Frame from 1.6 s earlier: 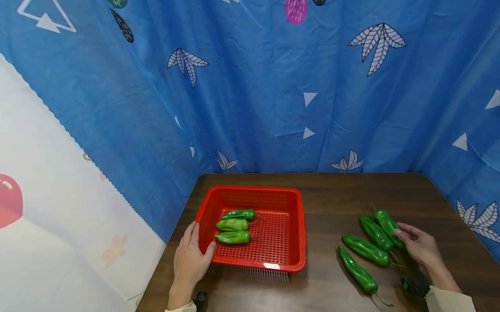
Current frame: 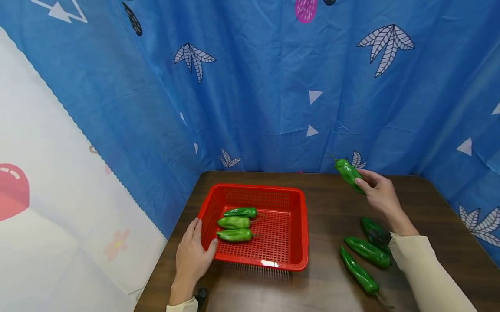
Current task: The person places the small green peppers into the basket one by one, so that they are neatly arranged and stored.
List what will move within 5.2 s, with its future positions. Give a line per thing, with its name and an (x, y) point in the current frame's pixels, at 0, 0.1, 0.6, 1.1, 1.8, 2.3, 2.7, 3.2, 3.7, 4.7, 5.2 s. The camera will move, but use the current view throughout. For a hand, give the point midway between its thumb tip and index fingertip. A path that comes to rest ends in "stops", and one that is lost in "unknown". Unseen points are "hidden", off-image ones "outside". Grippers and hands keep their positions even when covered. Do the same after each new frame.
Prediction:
small green pepper: (350, 175) (342, 172) (305, 166) (273, 176) (256, 201) (244, 209) stops
right hand: (359, 173) (352, 170) (312, 164) (277, 175) (259, 201) (247, 209) (244, 209) (244, 210) (245, 206) (287, 170) (311, 176)

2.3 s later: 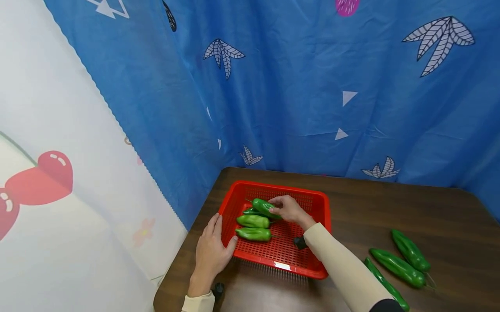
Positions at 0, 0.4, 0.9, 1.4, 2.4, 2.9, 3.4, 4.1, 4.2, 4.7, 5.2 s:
right hand: (269, 209) (265, 209) (265, 210) (266, 207) (313, 173) (339, 181) (383, 186) (414, 211) (416, 216) (428, 237) (424, 245)

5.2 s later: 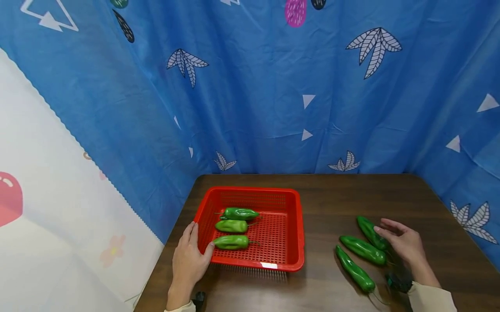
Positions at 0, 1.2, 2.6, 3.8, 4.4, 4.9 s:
plump dark green pepper: (372, 232) (371, 232) (343, 183) (256, 189) (239, 203) (234, 213)
right hand: (382, 225) (376, 230) (347, 180) (258, 189) (237, 203) (232, 214)

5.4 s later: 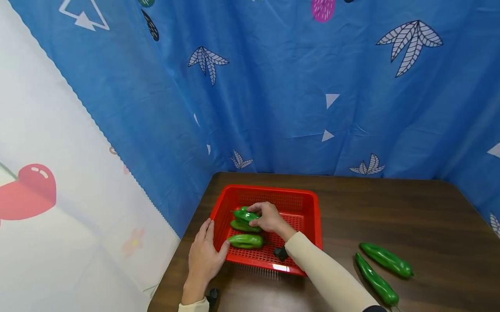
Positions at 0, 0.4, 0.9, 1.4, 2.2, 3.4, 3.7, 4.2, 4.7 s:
right hand: (247, 219) (247, 222) (246, 224) (245, 228) (250, 214) (311, 173) (332, 179) (362, 196) (387, 227)

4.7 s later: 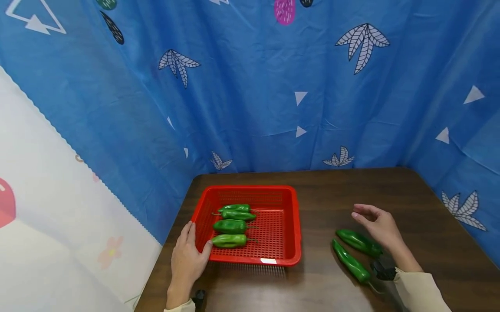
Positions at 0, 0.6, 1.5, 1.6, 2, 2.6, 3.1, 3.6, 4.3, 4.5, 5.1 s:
long green pepper: (359, 242) (359, 242) (356, 240) (355, 240) (355, 239) (358, 220) (349, 193) (326, 174) (272, 176) (260, 184) (256, 202)
right hand: (356, 211) (360, 232) (356, 237) (356, 237) (357, 234) (361, 216) (352, 188) (327, 169) (272, 174) (261, 183) (255, 201)

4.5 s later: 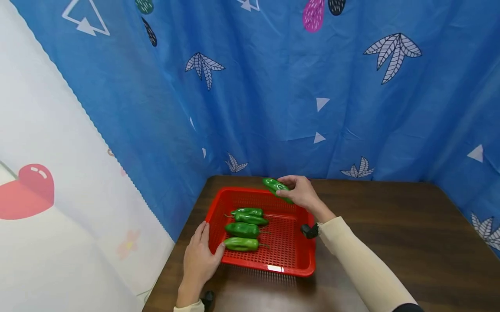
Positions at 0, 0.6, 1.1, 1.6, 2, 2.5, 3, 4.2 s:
long green pepper: (278, 190) (272, 208) (276, 217) (278, 220) (277, 220) (277, 219) (278, 224) (278, 224)
right hand: (277, 188) (270, 207) (273, 215) (274, 219) (275, 218) (274, 213) (272, 199) (325, 185)

